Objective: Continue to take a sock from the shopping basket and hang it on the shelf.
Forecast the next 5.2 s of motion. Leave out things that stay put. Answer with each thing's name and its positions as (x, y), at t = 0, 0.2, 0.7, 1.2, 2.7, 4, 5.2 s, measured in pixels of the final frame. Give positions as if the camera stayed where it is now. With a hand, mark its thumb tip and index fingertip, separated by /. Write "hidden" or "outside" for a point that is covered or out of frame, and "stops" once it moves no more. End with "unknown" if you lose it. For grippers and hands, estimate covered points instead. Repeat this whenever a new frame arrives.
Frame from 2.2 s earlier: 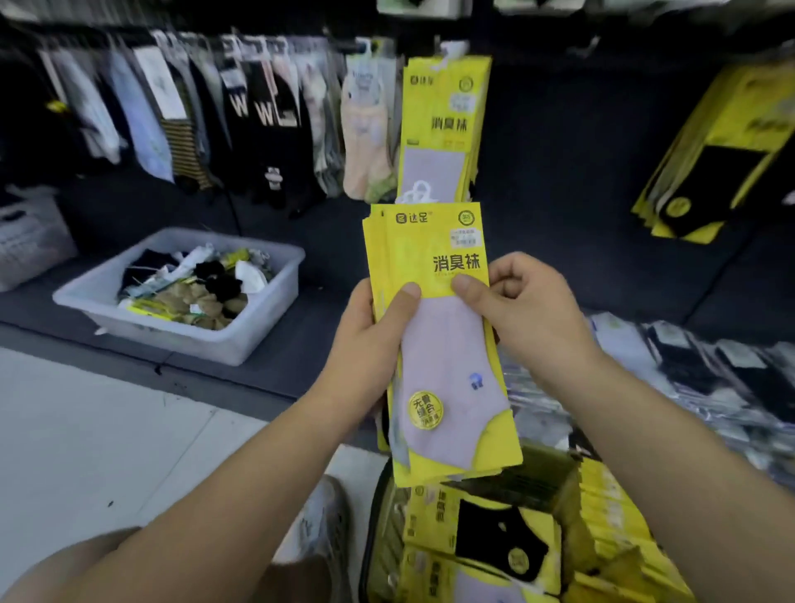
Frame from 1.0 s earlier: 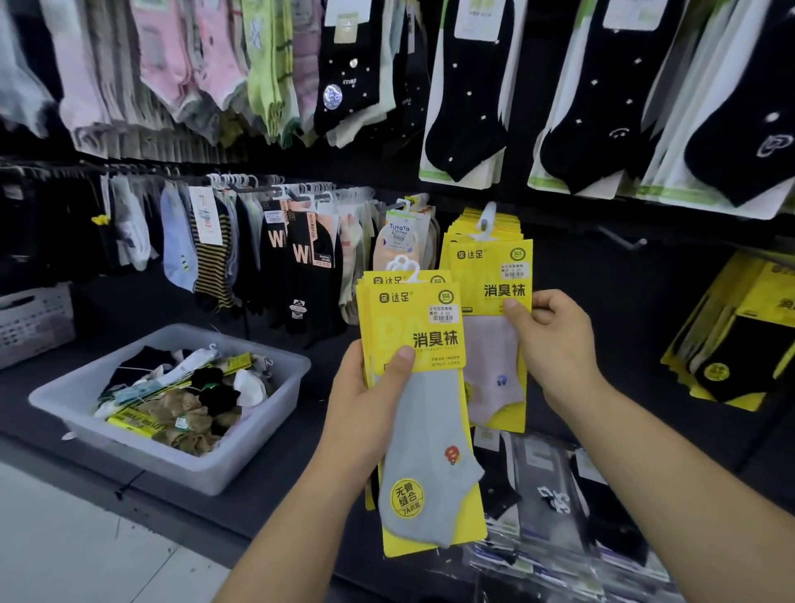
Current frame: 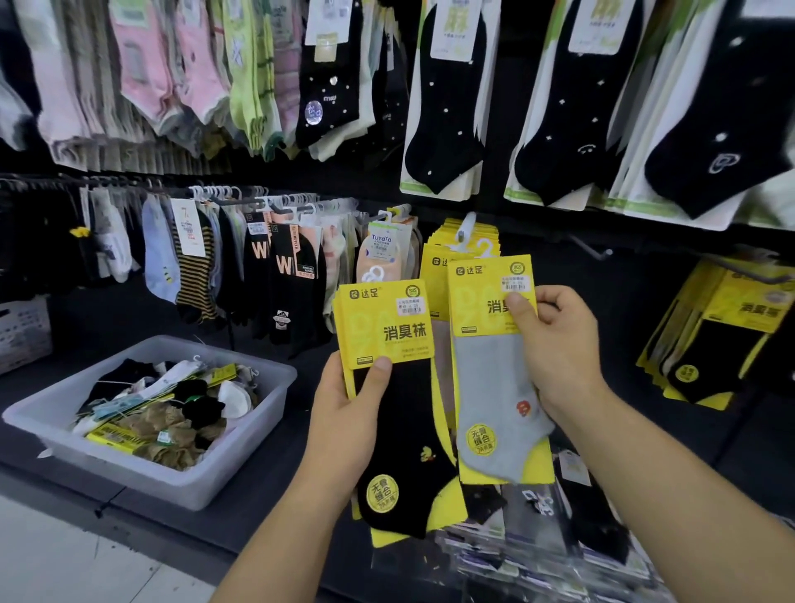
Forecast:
gray socks on yellow card: (499, 370) (486, 351) (471, 291) (471, 291) (471, 291) hidden hidden
black duck-motif socks on yellow card: (400, 410) (393, 409) (406, 414) (442, 410) (432, 435) (450, 341) (431, 329)
cream socks on yellow card: hidden hidden hidden hidden hidden (373, 428) (509, 450)
left hand: (382, 355)/(382, 343) (375, 354)/(375, 343) (388, 359)/(388, 348) (394, 358)/(395, 338) (413, 376)/(401, 360) (355, 357)/(362, 359) (475, 362)/(483, 350)
right hand: (510, 291)/(518, 299) (496, 280)/(506, 285) (478, 318)/(487, 332) (454, 336)/(466, 350) (454, 311)/(457, 321) (461, 256)/(471, 244) (520, 336)/(528, 337)

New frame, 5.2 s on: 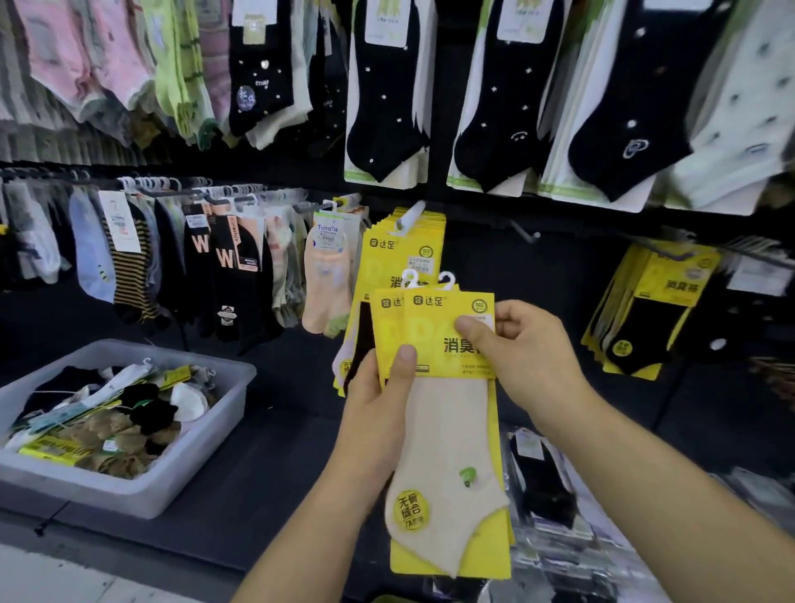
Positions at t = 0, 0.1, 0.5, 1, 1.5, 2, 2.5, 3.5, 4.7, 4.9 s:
cream socks on yellow card: (447, 429) (487, 421) (553, 356) (529, 345) (538, 282) hidden hidden hidden hidden hidden
plain black socks on yellow card: hidden (418, 424) (440, 400) (457, 403) (476, 408) (546, 358) (523, 330) hidden hidden hidden
lilac socks on yellow card: hidden hidden hidden hidden hidden (451, 393) (460, 400) (544, 370) hidden hidden
lilac socks on yellow card: hidden hidden hidden hidden hidden hidden hidden (428, 397) (491, 358) (489, 361)
left hand: (412, 346)/(422, 335) (421, 346)/(431, 338) (426, 339)/(438, 329) (443, 339)/(449, 331) (474, 350)/(470, 337) (431, 341)/(441, 336) (447, 343)/(456, 338) (428, 343)/(446, 336) (503, 307)/(507, 314) (501, 310)/(502, 319)
right hand: (458, 319)/(466, 320) (499, 310)/(496, 312) (586, 275)/(573, 274) (557, 284)/(546, 285) (504, 319)/(514, 327) (576, 279)/(576, 280) (564, 293)/(567, 304) (558, 271)/(553, 281) (570, 275)/(573, 280) (565, 279)/(568, 284)

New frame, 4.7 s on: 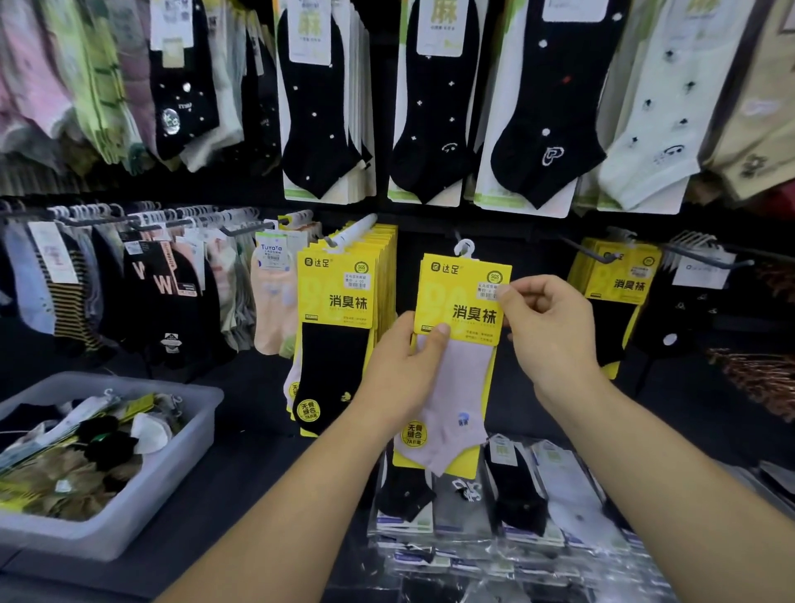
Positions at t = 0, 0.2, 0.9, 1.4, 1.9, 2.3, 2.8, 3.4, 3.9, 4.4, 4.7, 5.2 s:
lilac socks on yellow card: (452, 367) (451, 371) (456, 342) (460, 309) (464, 324) stops
left hand: (440, 319)/(446, 326) (439, 322)/(442, 331) (440, 282)/(438, 271) (451, 303)/(441, 297) (323, 317)/(314, 299) (325, 326)/(339, 314) (334, 272)/(339, 262) (243, 404)/(254, 393) outside outside outside outside
right hand: (503, 283)/(506, 288) (499, 287)/(503, 292) (468, 310)/(479, 272) (476, 305)/(498, 277) (362, 327)/(381, 289) (343, 323)/(383, 297) (352, 280)/(372, 248) (398, 449)/(393, 457) outside outside outside outside

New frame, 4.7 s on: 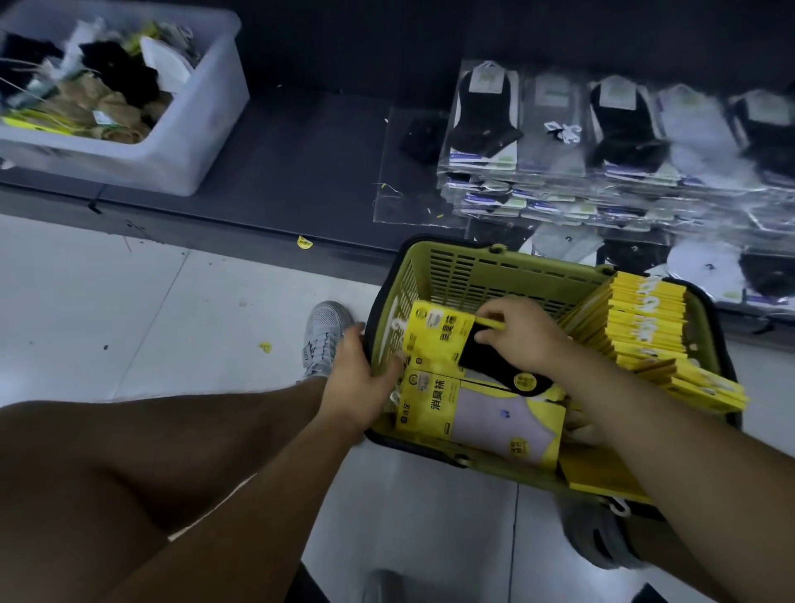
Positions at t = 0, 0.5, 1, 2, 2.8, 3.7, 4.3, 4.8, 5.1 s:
black duck-motif socks on yellow card: (482, 353) (493, 353) (519, 388) (516, 452) (498, 421) (488, 385) (515, 441) (493, 434) (485, 413)
lilac socks on yellow card: hidden hidden (635, 470) (601, 429) (560, 407) (549, 362) hidden hidden hidden
plain white socks on yellow card: hidden hidden hidden hidden (652, 419) (767, 415) (604, 427) (570, 416) (555, 391)
plain black socks on yellow card: hidden hidden hidden hidden hidden hidden (701, 434) (660, 415) (773, 391)
left hand: (403, 352)/(377, 331) (476, 332)/(491, 320) (508, 365)/(520, 356) (599, 366)/(599, 348) (553, 357)/(542, 336) (540, 316)/(538, 295) (617, 366)/(589, 332) (573, 364)/(555, 335) (561, 343)/(538, 315)
right hand: (473, 334)/(472, 323) (552, 342)/(557, 342) (664, 471)/(665, 464) (662, 319)/(678, 298) (718, 421)/(737, 418) outside (674, 287)/(673, 281) (698, 403)/(719, 408) outside

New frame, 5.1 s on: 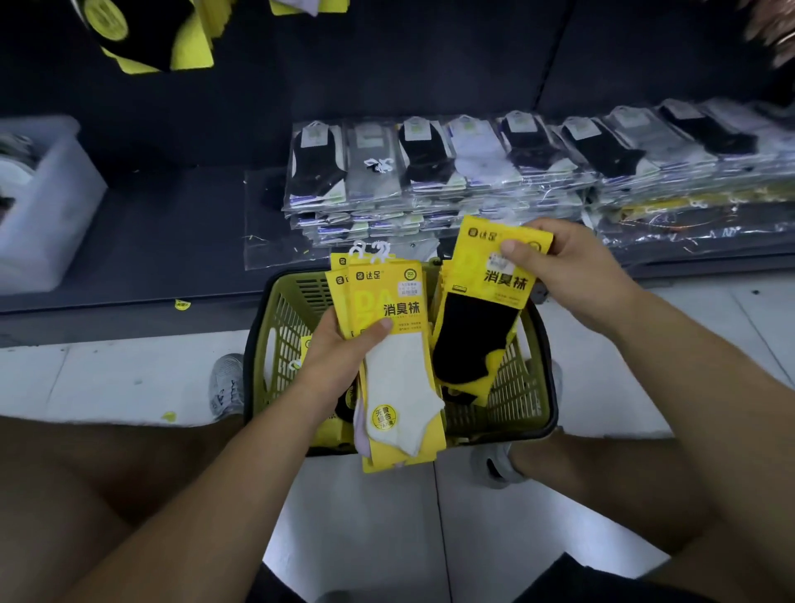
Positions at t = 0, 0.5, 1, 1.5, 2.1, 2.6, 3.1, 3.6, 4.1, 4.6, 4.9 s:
black duck-motif socks on yellow card: (347, 398) (322, 333) (147, 86) (108, 66) (127, 55) (136, 60) (137, 54) (170, 76) (156, 61) (91, 54) (107, 50)
plain white socks on yellow card: (397, 363) (351, 303) outside outside outside outside outside outside outside outside outside
plain black socks on yellow card: (482, 308) (421, 296) outside outside outside outside outside outside outside hidden hidden
lilac socks on yellow card: hidden hidden hidden hidden (226, 130) (228, 128) (225, 126) (184, 16) outside outside outside
left hand: (387, 323)/(372, 307) (349, 208)/(352, 212) outside outside outside outside outside outside outside outside outside
right hand: (501, 242)/(508, 253) (403, 152)/(409, 179) outside outside outside outside outside outside outside outside outside

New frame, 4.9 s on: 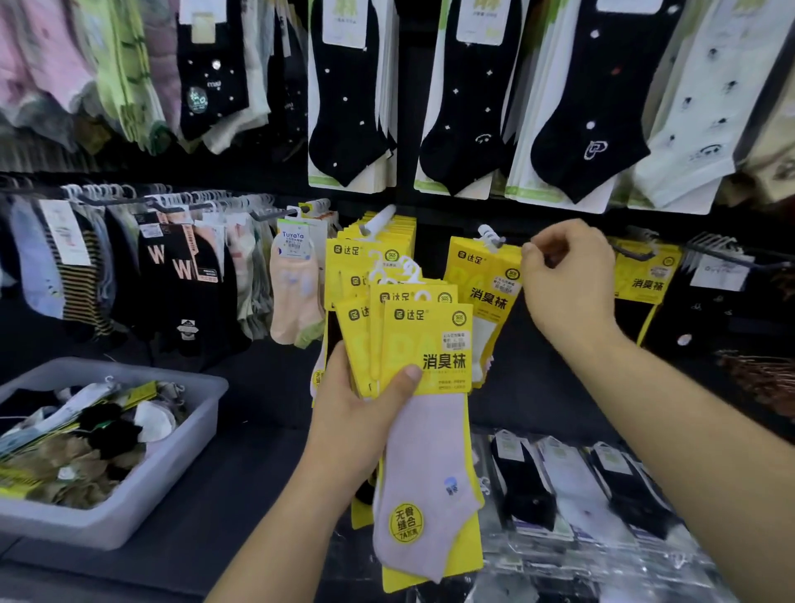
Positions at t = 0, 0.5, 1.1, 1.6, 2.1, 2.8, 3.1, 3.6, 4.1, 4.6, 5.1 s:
black duck-motif socks on yellow card: (365, 491) (378, 491) (383, 494) (362, 483) (387, 481) (371, 478) (382, 480) (389, 448) (369, 454) (381, 458) (407, 408)
lilac socks on yellow card: hidden hidden hidden hidden (422, 448) (419, 420) (434, 426) (484, 408) (503, 359) (498, 316) (498, 316)
lilac socks on yellow card: (426, 441) (451, 441) (483, 384) (482, 326) (501, 279) hidden hidden hidden hidden hidden hidden
white butterfly socks on yellow card: hidden (399, 354) (417, 430) (421, 413) (479, 419) (501, 354) (490, 328) (490, 328) hidden hidden hidden
cream socks on yellow card: hidden hidden hidden hidden hidden hidden hidden (420, 417) (419, 408) (439, 417) (463, 433)
left hand: (418, 365)/(388, 338) (424, 361)/(400, 342) (425, 372)/(405, 351) (412, 360)/(388, 337) (427, 359)/(405, 343) (403, 356)/(393, 341) (418, 360)/(404, 340) (413, 362)/(406, 336) (389, 353)/(384, 326) (414, 359)/(407, 334) (433, 379)/(422, 349)
right hand: (526, 245)/(526, 246) (469, 307)/(475, 311) (520, 251)/(506, 265) (518, 248)/(511, 251) (479, 314)/(478, 322) (523, 283)/(523, 288) (494, 313)/(498, 335) (501, 338)/(500, 341) (530, 303)/(537, 306) (457, 338)/(469, 343) (498, 314)/(501, 308)

